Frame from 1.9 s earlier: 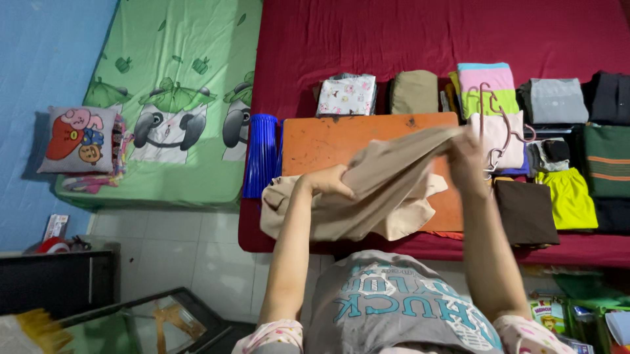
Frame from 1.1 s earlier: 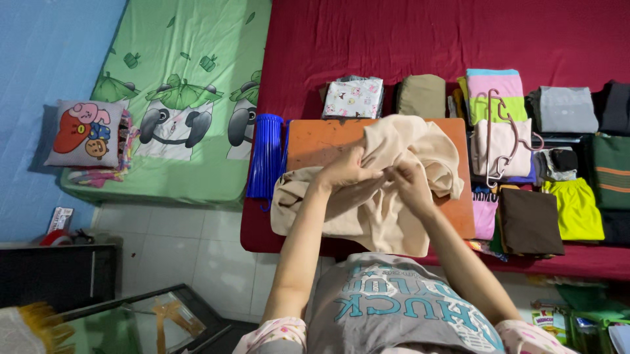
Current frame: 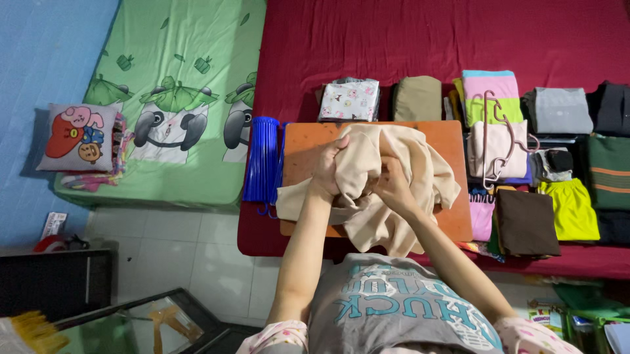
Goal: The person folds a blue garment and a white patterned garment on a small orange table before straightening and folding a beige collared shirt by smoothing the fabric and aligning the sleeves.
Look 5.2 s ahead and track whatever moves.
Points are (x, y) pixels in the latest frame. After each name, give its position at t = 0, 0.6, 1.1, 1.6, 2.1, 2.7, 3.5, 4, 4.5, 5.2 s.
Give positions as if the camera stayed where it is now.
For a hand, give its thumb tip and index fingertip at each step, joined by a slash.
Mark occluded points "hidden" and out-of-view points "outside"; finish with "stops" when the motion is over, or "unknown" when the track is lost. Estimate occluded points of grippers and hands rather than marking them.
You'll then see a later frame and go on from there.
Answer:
beige collared shirt: (389, 182) (398, 177) (402, 175) (399, 170) (388, 181) (394, 187) (391, 191) (385, 186) (380, 187) (412, 182)
left hand: (343, 139)/(364, 146) (373, 177)/(373, 163) (372, 138)/(394, 145) (361, 139)/(385, 141) (333, 135)/(360, 133) (381, 179)/(381, 161) (360, 153)/(372, 156) (391, 191)/(391, 196) (371, 184)/(373, 187) (426, 234)/(434, 234)
right hand: (370, 184)/(377, 166) (461, 122)/(454, 123) (401, 190)/(399, 175) (368, 223)/(378, 199) (405, 161)/(412, 154) (410, 148)/(410, 145) (389, 180)/(383, 173) (381, 174)/(373, 167) (378, 167)/(371, 158) (383, 172)/(378, 156)

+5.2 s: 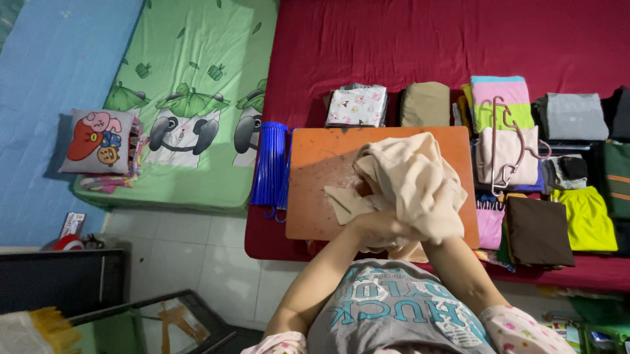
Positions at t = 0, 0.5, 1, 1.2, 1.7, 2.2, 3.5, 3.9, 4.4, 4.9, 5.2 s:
beige collared shirt: (411, 187) (385, 187) (389, 189) (404, 183) (407, 188) (429, 188) (383, 178) (374, 193) stops
left hand: (426, 239)/(434, 239) (323, 153)/(323, 143) (339, 160)/(340, 153) (392, 191)/(391, 180) (372, 183)/(352, 159) (354, 174)/(358, 170) (324, 176)/(311, 170) (324, 215)/(306, 205) (356, 187)/(348, 178) (347, 184)/(346, 181) (353, 193)/(353, 189)
right hand: (382, 177)/(377, 161) (419, 205)/(406, 188) (467, 145)/(472, 146) (379, 199)/(389, 155) (433, 185)/(423, 166) (533, 165)/(505, 139) (435, 170)/(435, 160) (417, 234)/(421, 229) (410, 192)/(426, 178) (439, 203)/(444, 197) (431, 197)/(436, 191)

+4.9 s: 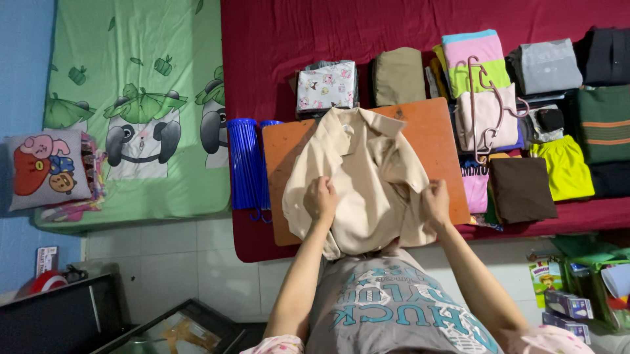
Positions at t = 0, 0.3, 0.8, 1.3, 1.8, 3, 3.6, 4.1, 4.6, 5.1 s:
beige collared shirt: (358, 182) (358, 182) (351, 178) (352, 183) (347, 189) (349, 193) (351, 194) (348, 197) (346, 191) (348, 192)
left hand: (327, 183)/(325, 180) (335, 191)/(334, 188) (333, 195)/(329, 188) (322, 184)/(321, 185) (350, 200)/(352, 201) (356, 204)/(356, 203) (358, 206)/(356, 204) (360, 200)/(356, 197) (342, 202)/(342, 202) (341, 205)/(343, 207)
right hand: (425, 187)/(428, 179) (415, 181)/(419, 173) (403, 164)/(403, 164) (402, 163)/(403, 162) (357, 197)/(356, 195) (364, 202)/(361, 200) (366, 200)/(365, 198) (367, 194)/(367, 186) (370, 175)/(368, 170) (359, 195)/(357, 194)

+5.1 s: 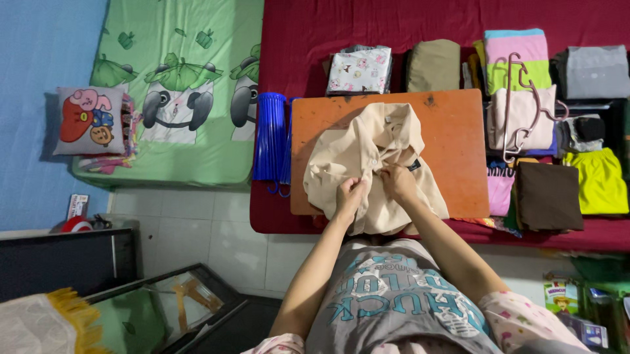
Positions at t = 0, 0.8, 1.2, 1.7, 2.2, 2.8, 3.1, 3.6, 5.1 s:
left hand: (363, 182)/(365, 184) (366, 180)/(367, 182) (378, 180)/(376, 182) (381, 182)/(382, 182) (384, 184)/(383, 183) (383, 184)/(382, 185) (378, 174)/(380, 180) (387, 177)/(384, 181) (376, 192)/(378, 197)
right hand: (382, 174)/(381, 173) (378, 175)/(383, 175) (385, 183)/(384, 182) (385, 182)/(385, 180) (388, 182)/(386, 180) (391, 180)/(393, 179) (390, 175)/(393, 173) (391, 155)/(396, 154) (389, 179)/(388, 180)

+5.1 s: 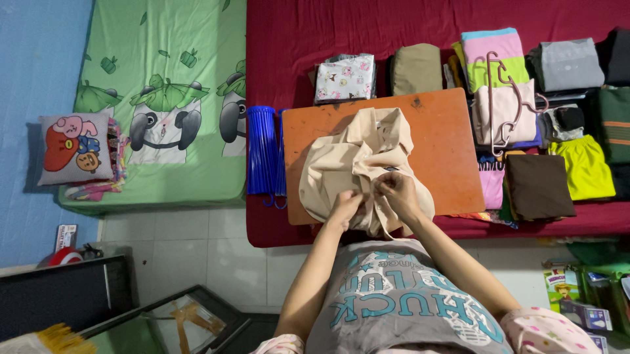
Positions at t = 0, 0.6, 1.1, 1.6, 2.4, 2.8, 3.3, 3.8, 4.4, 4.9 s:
left hand: (366, 196)/(369, 200) (367, 185)/(366, 186) (370, 187)/(369, 186) (374, 189)/(371, 187) (368, 180)/(367, 184) (378, 190)/(373, 187) (372, 171)/(376, 172) (370, 176)/(373, 184) (369, 180)/(367, 192) (377, 183)/(379, 181)
right hand: (378, 181)/(377, 182) (374, 186)/(373, 186) (378, 184)/(375, 184) (379, 184)/(376, 185) (377, 175)/(383, 171) (379, 152)/(386, 152) (381, 175)/(380, 173) (380, 179)/(383, 175) (379, 184)/(381, 184) (384, 185)/(385, 186)

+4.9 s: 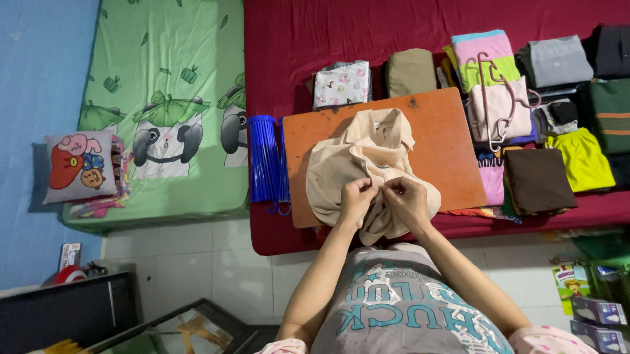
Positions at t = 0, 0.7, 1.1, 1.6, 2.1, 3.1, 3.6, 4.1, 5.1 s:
left hand: (377, 185)/(379, 183) (377, 185)/(377, 179) (379, 183)/(382, 178) (386, 184)/(382, 176) (381, 172)/(375, 165) (360, 192)/(357, 200) (364, 195)/(364, 198) (366, 198)/(368, 202) (374, 189)/(372, 190)
right hand: (384, 187)/(385, 188) (385, 185)/(384, 186) (386, 185)/(385, 185) (392, 179)/(390, 183) (394, 174)/(399, 166) (387, 185)/(388, 183) (377, 201)/(380, 194) (377, 203)/(378, 198) (381, 192)/(386, 189)

